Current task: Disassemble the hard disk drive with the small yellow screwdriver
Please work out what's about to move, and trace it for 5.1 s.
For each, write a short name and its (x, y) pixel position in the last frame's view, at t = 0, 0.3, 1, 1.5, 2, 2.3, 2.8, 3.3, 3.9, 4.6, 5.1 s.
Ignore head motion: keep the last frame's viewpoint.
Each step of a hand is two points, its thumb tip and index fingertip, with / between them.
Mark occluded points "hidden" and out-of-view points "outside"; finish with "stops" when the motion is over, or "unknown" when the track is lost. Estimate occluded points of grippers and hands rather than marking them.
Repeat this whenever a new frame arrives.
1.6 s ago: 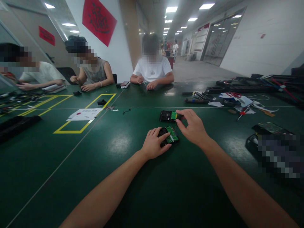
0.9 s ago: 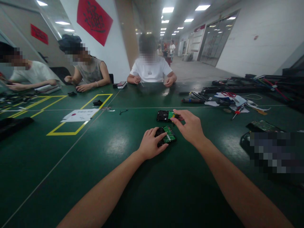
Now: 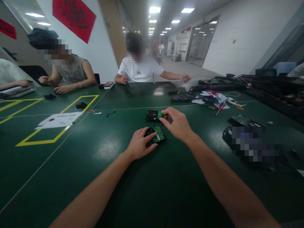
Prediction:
right hand: (162, 118)/(161, 114) (165, 117)/(164, 112) (165, 116)/(164, 114) (161, 116)/(163, 118) (167, 110)/(159, 114) (166, 112)/(163, 115) (169, 109)/(162, 117) (168, 110)/(166, 116) (168, 112)/(163, 115) (169, 110)/(167, 114) (172, 109)/(165, 115)

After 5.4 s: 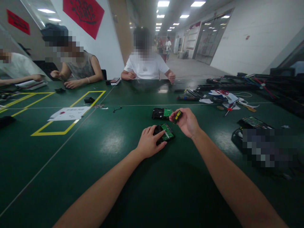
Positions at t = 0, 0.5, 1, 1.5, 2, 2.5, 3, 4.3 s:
right hand: (181, 108)/(177, 112) (175, 112)/(173, 116) (177, 110)/(170, 115) (175, 111)/(173, 112) (176, 111)/(173, 114) (179, 110)/(171, 116) (175, 111)/(174, 114) (176, 110)/(174, 115)

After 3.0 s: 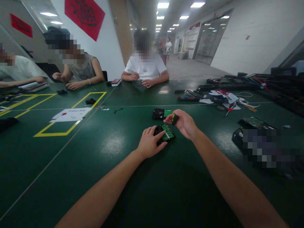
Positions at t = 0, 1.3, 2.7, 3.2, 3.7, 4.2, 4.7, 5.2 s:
right hand: (175, 111)/(173, 114) (175, 111)/(173, 116) (178, 109)/(172, 113) (179, 110)/(174, 116) (176, 112)/(172, 114) (180, 109)/(173, 115) (168, 112)/(165, 117) (171, 111)/(168, 114)

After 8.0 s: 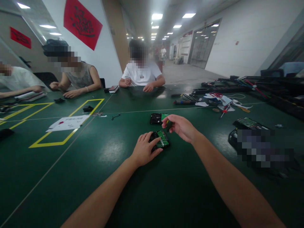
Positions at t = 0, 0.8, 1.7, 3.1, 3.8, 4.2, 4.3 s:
right hand: (168, 117)/(164, 120) (166, 123)/(161, 125) (163, 119)/(161, 125) (163, 120)/(166, 122) (162, 123)/(165, 121) (165, 121)/(162, 122) (165, 121)/(162, 122)

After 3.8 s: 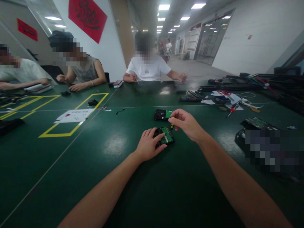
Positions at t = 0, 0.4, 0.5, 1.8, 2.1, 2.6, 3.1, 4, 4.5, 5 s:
right hand: (168, 119)/(171, 117) (171, 117)/(168, 118) (171, 117)/(168, 118) (171, 115)/(166, 119) (170, 116)/(170, 119) (170, 116)/(167, 122) (172, 115)/(176, 120) (174, 117)/(171, 120) (170, 117)/(168, 119) (174, 115)/(171, 118)

